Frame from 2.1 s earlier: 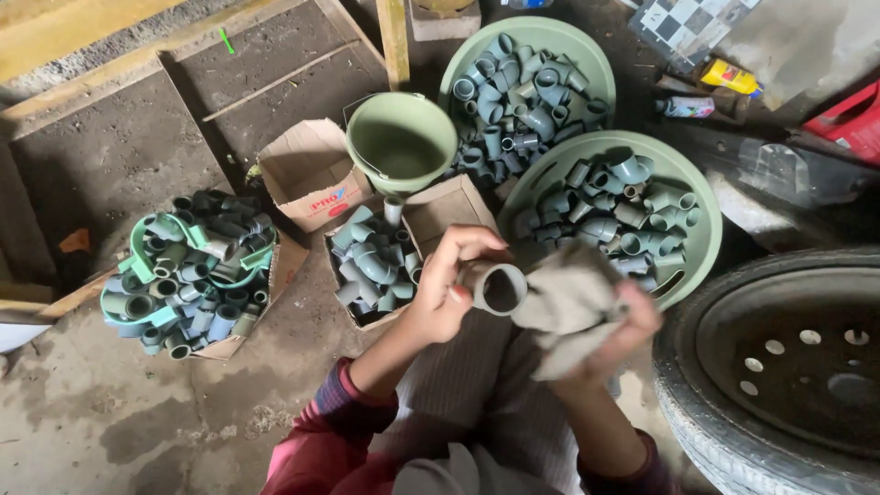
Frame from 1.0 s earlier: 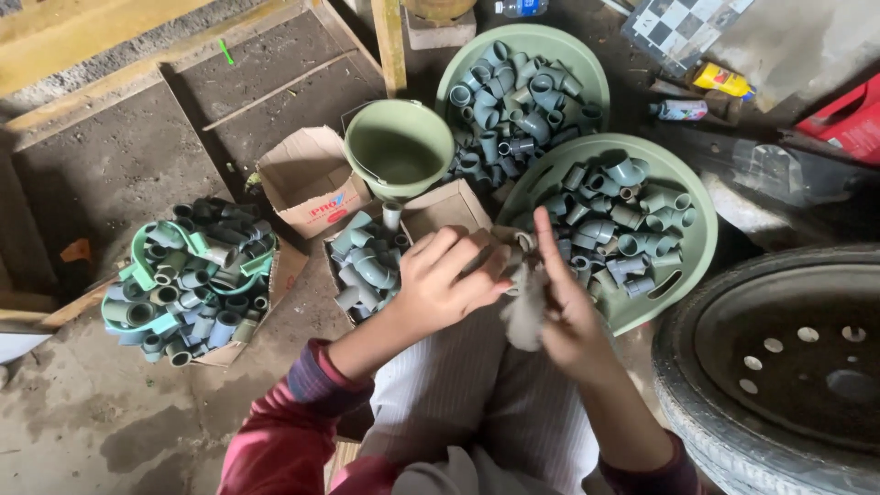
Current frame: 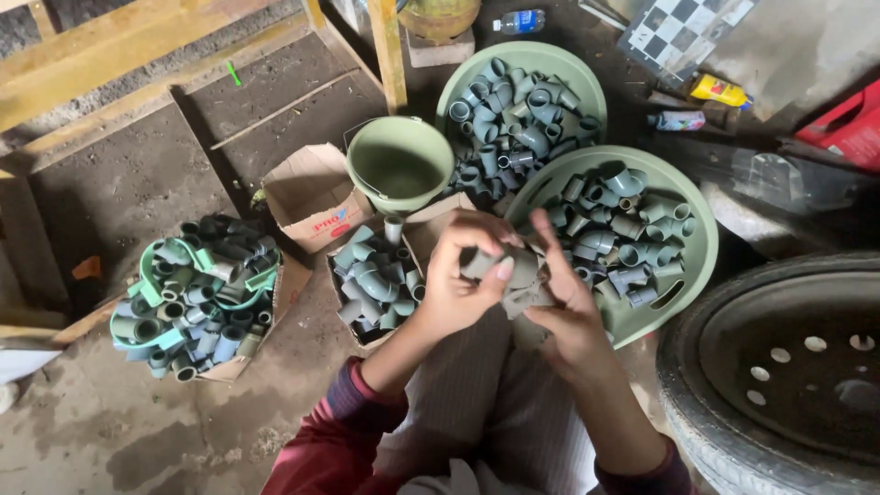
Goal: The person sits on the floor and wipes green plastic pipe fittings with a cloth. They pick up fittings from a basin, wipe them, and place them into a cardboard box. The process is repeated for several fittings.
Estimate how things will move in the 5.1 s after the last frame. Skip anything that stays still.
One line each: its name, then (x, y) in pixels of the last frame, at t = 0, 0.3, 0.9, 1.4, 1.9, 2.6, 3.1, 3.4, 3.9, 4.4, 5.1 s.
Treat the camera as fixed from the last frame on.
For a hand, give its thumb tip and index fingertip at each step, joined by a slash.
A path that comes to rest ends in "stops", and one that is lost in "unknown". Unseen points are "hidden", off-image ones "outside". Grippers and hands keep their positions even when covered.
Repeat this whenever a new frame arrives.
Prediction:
grey-beige wiping cloth: (529, 296) (536, 262) (552, 265) (481, 263) (409, 230) (416, 266) (437, 250) (535, 257) (611, 250) (618, 207) (499, 230)
small grey pipe fitting: (498, 265) (473, 257) (438, 245) (448, 265) (348, 215) (385, 257) (390, 250) stops
large blue-grey elbow pipe fitting: (597, 241) (597, 241) (597, 241) (597, 241) (597, 241) (597, 241) (597, 241) (597, 241) (592, 241) (568, 189) (457, 235)
left hand: (511, 260)/(499, 248) (480, 252)/(468, 236) (408, 207)/(433, 201) (412, 230)/(442, 216) (321, 198)/(316, 192) (396, 257)/(383, 251) (405, 260)/(402, 247) (510, 257)/(511, 251) (582, 252)/(575, 240) (563, 196)/(549, 186) (432, 234)/(429, 189)
right hand: (527, 308)/(539, 216) (517, 295)/(546, 240) (557, 263)/(570, 235) (481, 259)/(470, 255) (389, 187)/(402, 186) (418, 273)/(402, 257) (434, 255)/(425, 245) (535, 254)/(527, 241) (600, 236)/(607, 245) (644, 191)/(629, 173) (487, 264)/(469, 255)

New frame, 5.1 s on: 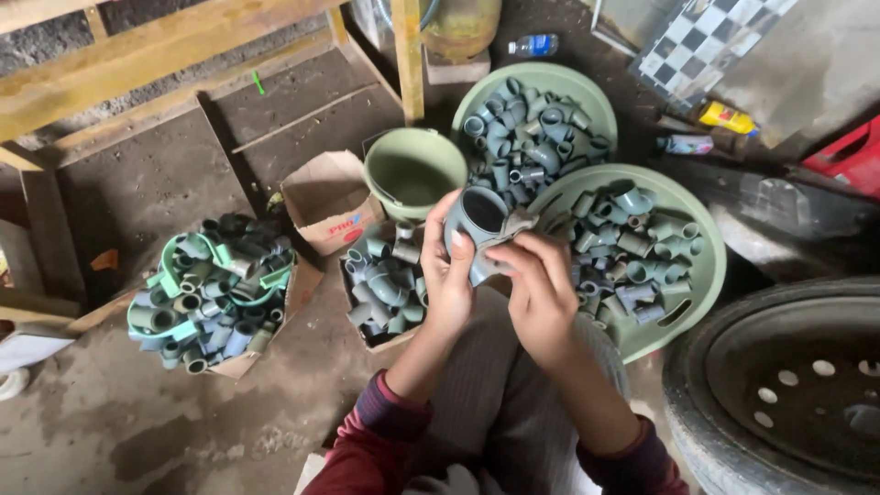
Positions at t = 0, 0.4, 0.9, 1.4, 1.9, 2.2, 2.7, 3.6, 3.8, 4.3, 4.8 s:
grey-beige wiping cloth: (518, 228) (537, 263) (510, 262) (530, 264) (508, 239) (491, 215) (485, 225) (488, 237) (489, 245) (495, 230) (486, 279)
large blue-grey elbow pipe fitting: (478, 231) (496, 251) (479, 240) (484, 246) (474, 257) (479, 264) (477, 260) (475, 269) (465, 269) (478, 266) (460, 260)
left hand: (454, 230)/(451, 189) (463, 264)/(471, 207) (442, 246)/(469, 203) (438, 251)/(451, 212) (446, 252)/(453, 202) (448, 252)/(455, 205) (451, 263)/(432, 210) (445, 265)/(456, 233) (430, 260)/(453, 249) (435, 258)/(454, 276) (414, 264)/(443, 237)
right hand: (506, 260)/(489, 251) (547, 254)/(528, 245) (520, 271)/(500, 267) (513, 289)/(528, 258) (503, 271)/(476, 271) (505, 243)/(483, 221) (494, 222)/(474, 209) (499, 236)/(487, 226) (491, 260)/(481, 247) (496, 234)/(481, 227) (467, 300)/(465, 294)

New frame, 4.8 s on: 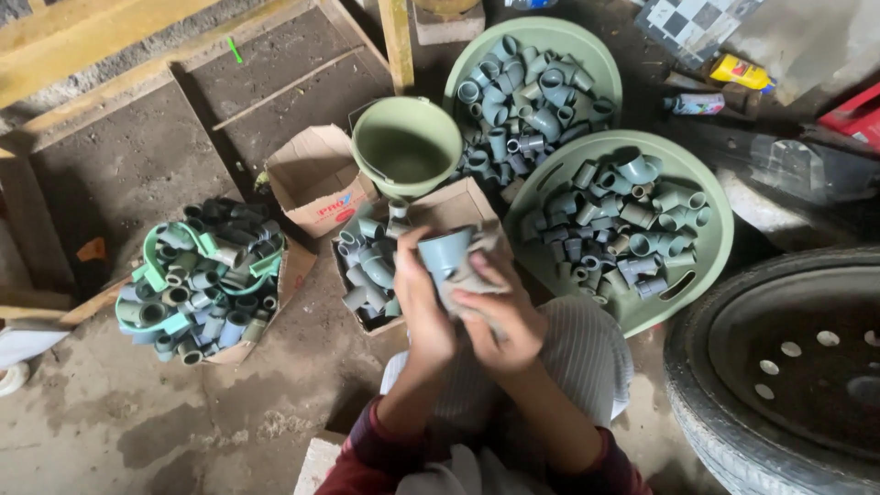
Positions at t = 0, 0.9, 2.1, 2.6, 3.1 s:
grey-beige wiping cloth: (478, 278) (481, 270) (537, 285) (484, 304) (509, 275)
large blue-grey elbow pipe fitting: (448, 261) (434, 241) (455, 306) (464, 279) (474, 277)
left hand: (399, 265)/(431, 232) (406, 236)/(425, 211) (396, 283)/(451, 253) (429, 267)/(461, 255) (476, 294)/(488, 244)
right hand: (458, 301)/(456, 296) (457, 287)/(455, 279) (561, 292)/(558, 285) (480, 309)/(494, 278) (526, 270)/(537, 215)

